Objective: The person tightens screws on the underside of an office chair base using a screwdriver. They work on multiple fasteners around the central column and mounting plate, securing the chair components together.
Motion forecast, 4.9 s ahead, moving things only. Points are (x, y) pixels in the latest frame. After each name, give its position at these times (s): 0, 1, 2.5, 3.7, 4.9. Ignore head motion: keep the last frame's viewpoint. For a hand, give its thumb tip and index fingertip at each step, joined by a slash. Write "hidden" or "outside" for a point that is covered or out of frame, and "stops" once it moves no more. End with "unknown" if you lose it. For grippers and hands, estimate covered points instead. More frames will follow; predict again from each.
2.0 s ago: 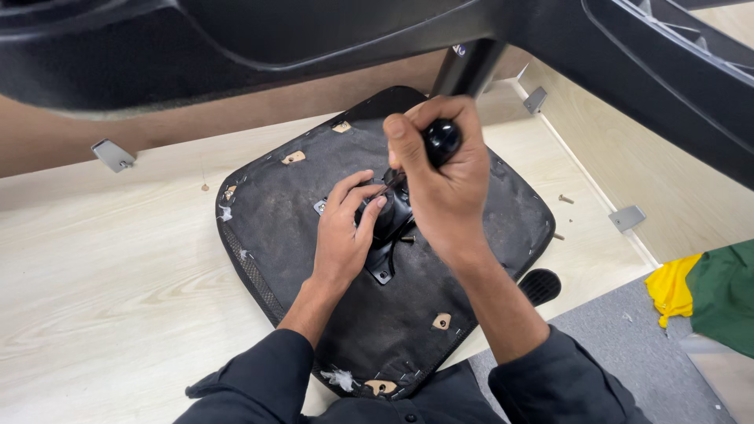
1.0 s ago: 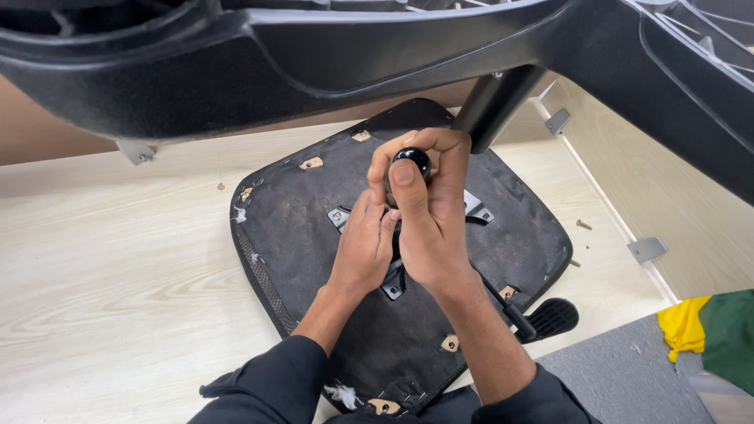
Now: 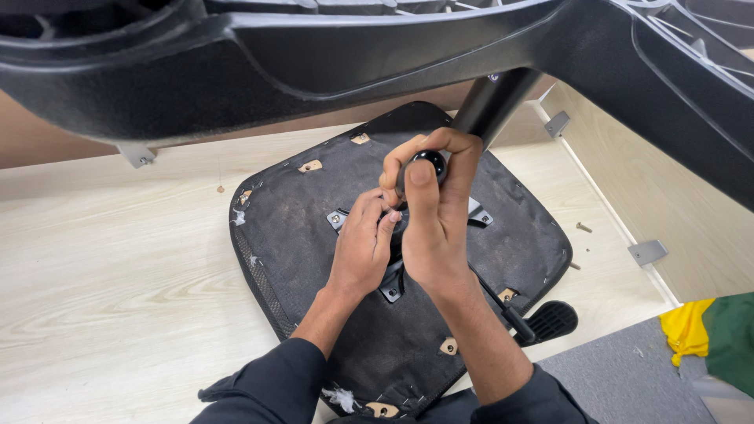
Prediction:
black-handled screwdriver: (424, 171) (404, 176) (405, 179) (389, 175) (381, 179)
left hand: (394, 211)/(392, 212) (392, 212)/(393, 201) (392, 215)/(391, 198) (401, 215)/(398, 193) (392, 215)/(390, 192)
right hand: (428, 166)/(418, 146) (429, 158)/(398, 164) (402, 168)/(392, 164) (374, 167)/(364, 166) (389, 157)/(374, 158)

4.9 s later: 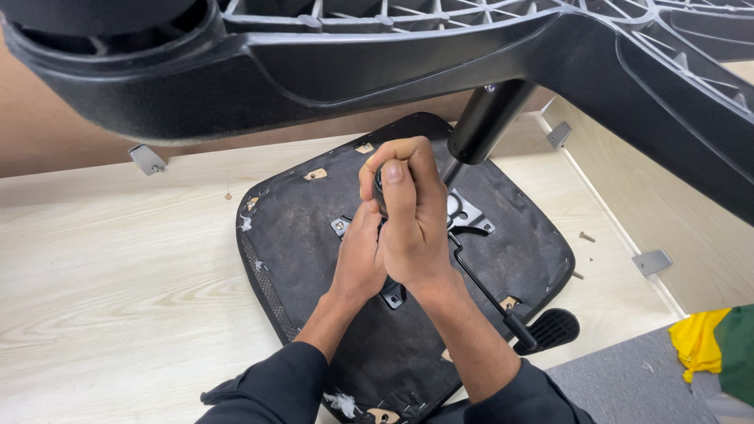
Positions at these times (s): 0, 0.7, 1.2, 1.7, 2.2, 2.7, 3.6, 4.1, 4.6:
black-handled screwdriver: (385, 185) (394, 193) (385, 188) (399, 196) (419, 163) (413, 149) (383, 185) (398, 181) (398, 170)
left hand: (396, 221)/(394, 199) (396, 222)/(394, 192) (401, 221)/(396, 192) (405, 227)/(404, 216) (394, 218)/(397, 211) (396, 216)/(397, 214) (405, 222)/(403, 206) (411, 217)/(406, 199) (394, 219)/(392, 217)
right hand: (393, 164)/(379, 165) (413, 168)/(387, 176) (393, 165)/(377, 177) (362, 183)/(400, 167) (382, 164)/(423, 143) (394, 157)/(418, 130) (379, 180)/(377, 180) (379, 164)/(389, 162) (417, 150)/(387, 162)

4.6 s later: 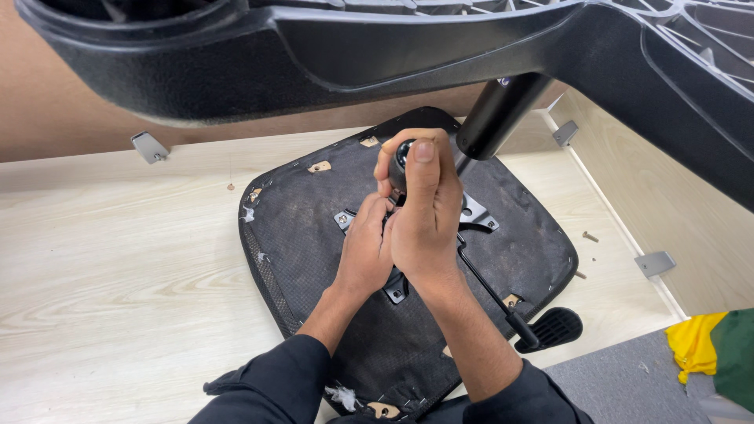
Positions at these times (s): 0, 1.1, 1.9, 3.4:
left hand: (397, 217)/(395, 214) (405, 219)/(401, 199) (415, 216)/(409, 196) (406, 219)/(402, 201)
right hand: (424, 147)/(392, 159) (391, 157)/(404, 158) (380, 162)/(388, 158) (390, 158)/(384, 162)

